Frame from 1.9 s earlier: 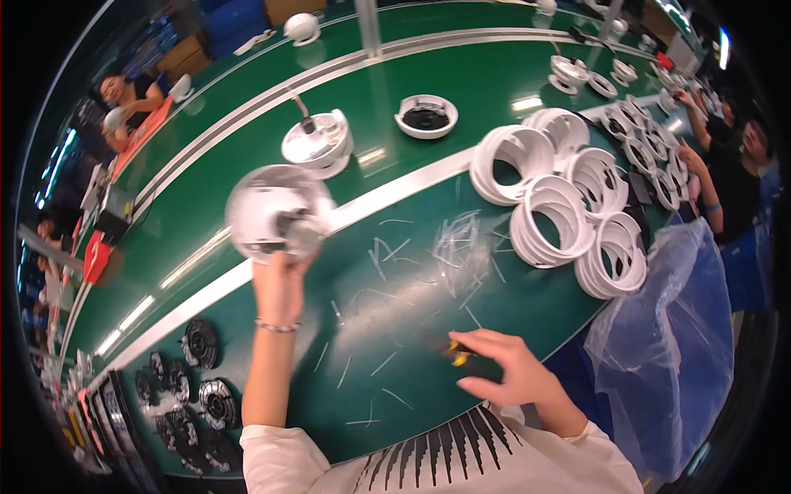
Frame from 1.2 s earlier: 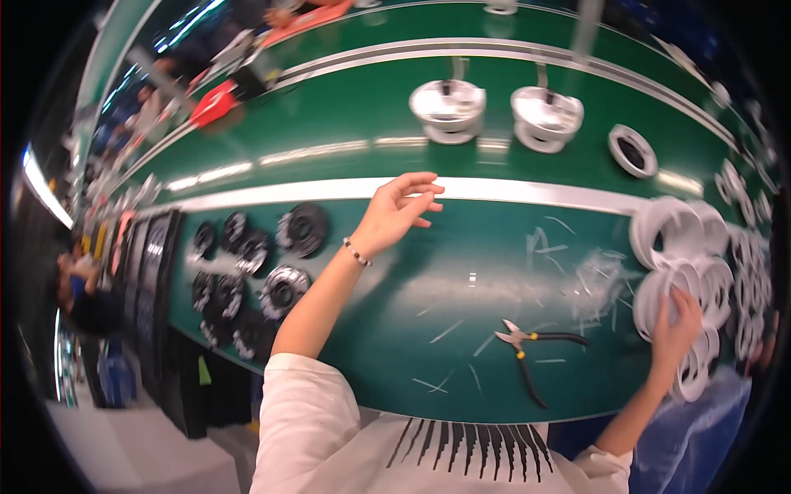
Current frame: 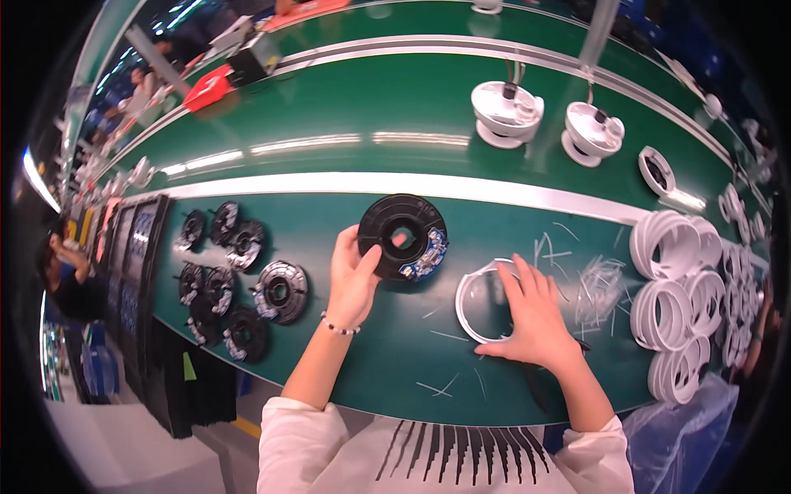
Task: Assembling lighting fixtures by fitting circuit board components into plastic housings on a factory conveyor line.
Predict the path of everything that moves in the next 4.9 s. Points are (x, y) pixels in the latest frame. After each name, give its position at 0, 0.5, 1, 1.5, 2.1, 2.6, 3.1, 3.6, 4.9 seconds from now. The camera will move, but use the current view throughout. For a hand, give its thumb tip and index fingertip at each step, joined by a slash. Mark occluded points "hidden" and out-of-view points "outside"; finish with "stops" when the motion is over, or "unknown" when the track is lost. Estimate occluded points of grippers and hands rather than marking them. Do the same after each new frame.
white plastic ring housing: (492, 303) (486, 292) (462, 313) (459, 318) (487, 163) (488, 145) stops
black disc with circuit board: (403, 237) (469, 289) (464, 313) (461, 317) (485, 163) (488, 144) stops
white plastic ring housing: (666, 316) (666, 316) (666, 316) (666, 316) (666, 316) (666, 316) (489, 315) (481, 303) (467, 288)
black disc with circuit board: (282, 291) (282, 291) (282, 291) (282, 291) (282, 291) (282, 291) (288, 289) (383, 248) (480, 283)
left hand: (378, 247)/(370, 222) (466, 332)/(452, 273) (422, 276)/(466, 275) (396, 277)/(466, 282) (431, 140)/(452, 137) (369, 147)/(363, 127) (287, 288)/(277, 262) (354, 244)/(356, 246) (452, 316)/(438, 269)
right hand: (488, 347)/(507, 265) (461, 337)/(531, 257) (436, 365)/(504, 272) (448, 371)/(485, 277) (626, 320)/(656, 302) (668, 339)/(671, 333) (510, 357)/(505, 349) (455, 347)/(471, 328) (441, 335)/(505, 258)

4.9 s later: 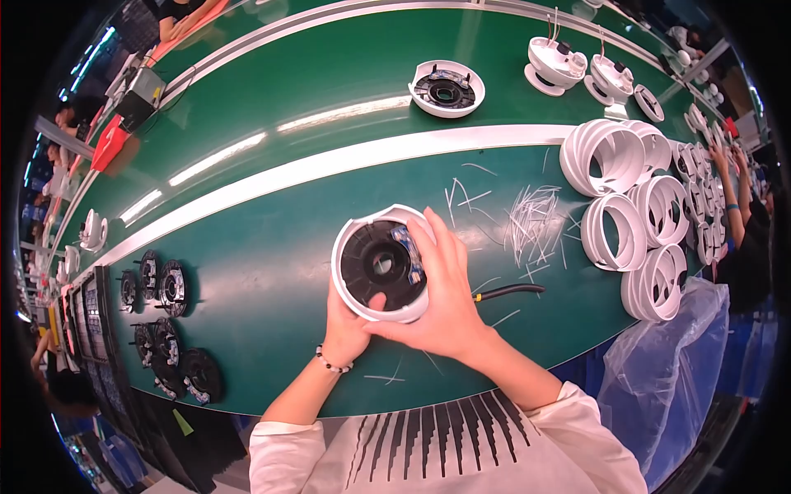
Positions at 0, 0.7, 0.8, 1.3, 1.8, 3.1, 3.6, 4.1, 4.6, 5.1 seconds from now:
white plastic ring housing: (384, 266) (359, 305) (360, 301) (356, 301) (445, 226) (567, 95) stops
black disc with circuit board: (383, 264) (356, 304) (358, 300) (355, 299) (472, 228) (567, 95) stops
white plastic ring housing: (615, 232) (615, 232) (615, 232) (615, 232) (615, 232) (441, 276) (386, 300) (393, 289) (391, 276) (370, 286)
black disc with circuit board: (200, 374) (200, 374) (200, 374) (200, 374) hidden (193, 372) (231, 334) (258, 277) (287, 244) (365, 285)
left hand: (385, 297)/(357, 249) (323, 277)/(356, 262) (317, 268)/(362, 248) (290, 289)/(353, 253) (335, 196)/(369, 188) (207, 375)/(194, 362) (226, 312)/(203, 292) (249, 268)/(247, 258) (286, 262)/(270, 242) (293, 282)/(361, 253)
right hand: (376, 324)/(420, 219) (362, 364)/(386, 256) (365, 361)/(385, 257) (364, 361)/(372, 258) (412, 312)/(482, 217) (465, 325)/(494, 293) (415, 290)/(410, 268) (409, 342)/(412, 331) (393, 324)/(405, 231) (376, 348)/(401, 226)

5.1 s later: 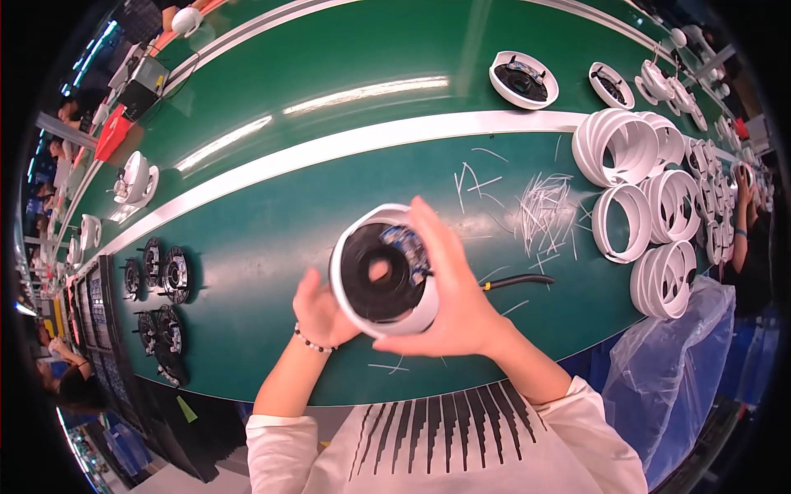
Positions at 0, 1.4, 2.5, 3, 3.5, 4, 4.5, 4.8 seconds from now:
white plastic ring housing: (384, 272) (460, 84) (469, 66) stops
black disc with circuit board: (382, 270) (484, 77) (486, 69) stops
white plastic ring housing: (622, 222) (622, 222) (408, 266) (392, 253) (390, 246) (381, 218) (326, 282) (318, 290)
black disc with circuit board: (177, 274) (177, 274) (250, 243) (280, 239) (292, 230) (292, 235) (329, 278) (325, 285)
left hand: (303, 266)/(374, 237) (389, 71)/(408, 70) (258, 257)/(245, 239) (263, 230)/(250, 217) (267, 230)/(260, 221) (266, 243)/(260, 230) (274, 247)/(328, 229) (283, 254)/(323, 241)
right hand: (388, 337)/(419, 209) (574, 252)/(614, 223) (470, 304)/(467, 296) (394, 330)/(404, 295) (372, 291)/(411, 198) (383, 269)/(438, 166) (359, 330)/(348, 218) (347, 343)/(339, 224)

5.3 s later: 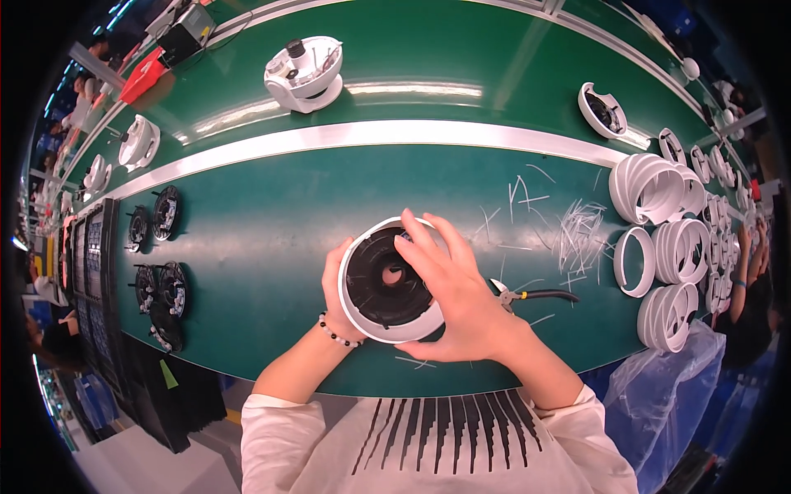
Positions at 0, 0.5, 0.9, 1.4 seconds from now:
white plastic ring housing: (393, 279) (393, 274) (413, 273) (499, 176)
black disc with circuit board: (392, 275) (393, 273) (421, 273) (520, 177)
left hand: (343, 236)/(398, 229) (320, 245)/(396, 234) (348, 247)/(401, 231) (450, 147)/(466, 134)
right hand: (409, 339)/(405, 232) (400, 337)/(421, 213) (412, 334)/(434, 209) (477, 283)/(551, 212)

